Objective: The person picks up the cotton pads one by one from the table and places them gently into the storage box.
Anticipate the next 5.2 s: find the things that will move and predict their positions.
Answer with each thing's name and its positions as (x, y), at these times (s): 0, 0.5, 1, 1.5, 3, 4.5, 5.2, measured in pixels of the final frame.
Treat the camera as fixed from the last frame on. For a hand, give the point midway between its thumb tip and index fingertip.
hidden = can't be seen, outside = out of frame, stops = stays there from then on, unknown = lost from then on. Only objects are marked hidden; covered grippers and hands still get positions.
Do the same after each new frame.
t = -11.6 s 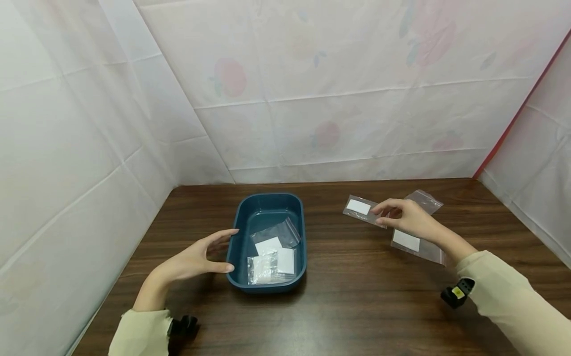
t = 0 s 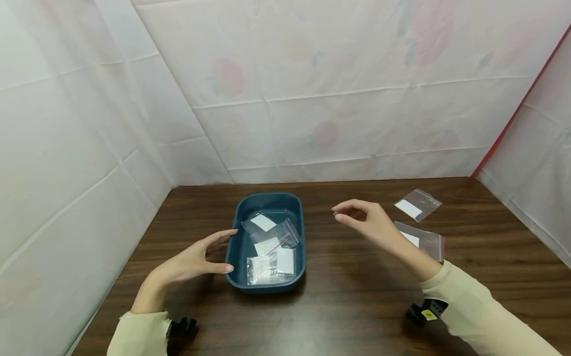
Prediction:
right hand: (327, 215) (352, 217) (368, 219) (383, 222) (424, 241) (423, 256) (424, 251)

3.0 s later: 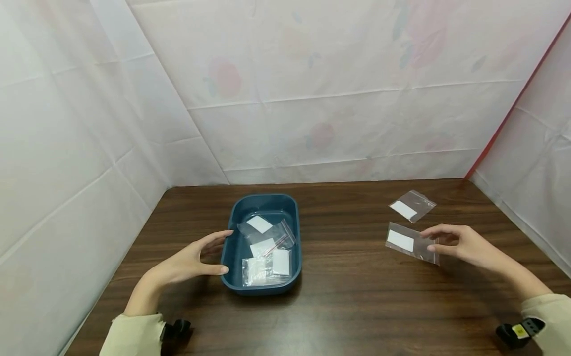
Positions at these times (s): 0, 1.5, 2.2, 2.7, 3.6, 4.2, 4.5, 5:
cotton pad in clear zip bag: (412, 243) (412, 241) (412, 239) (409, 232) (408, 228) (400, 224) (395, 222) (379, 214)
right hand: (419, 242) (417, 257) (419, 251) (418, 243) (419, 231) (409, 224) (403, 221) (390, 212)

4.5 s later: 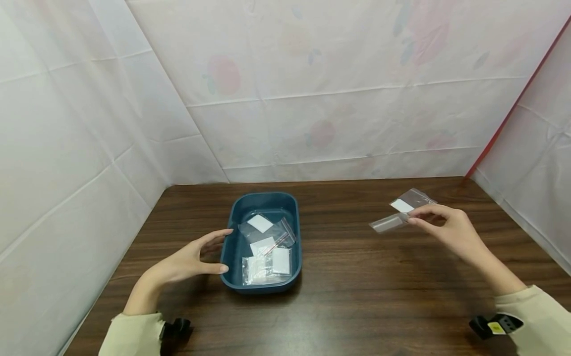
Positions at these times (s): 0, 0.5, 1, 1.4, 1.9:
cotton pad in clear zip bag: (395, 222) (379, 213) (361, 208) (344, 205) (325, 204)
right hand: (404, 219) (390, 211) (371, 203) (353, 199) (332, 195)

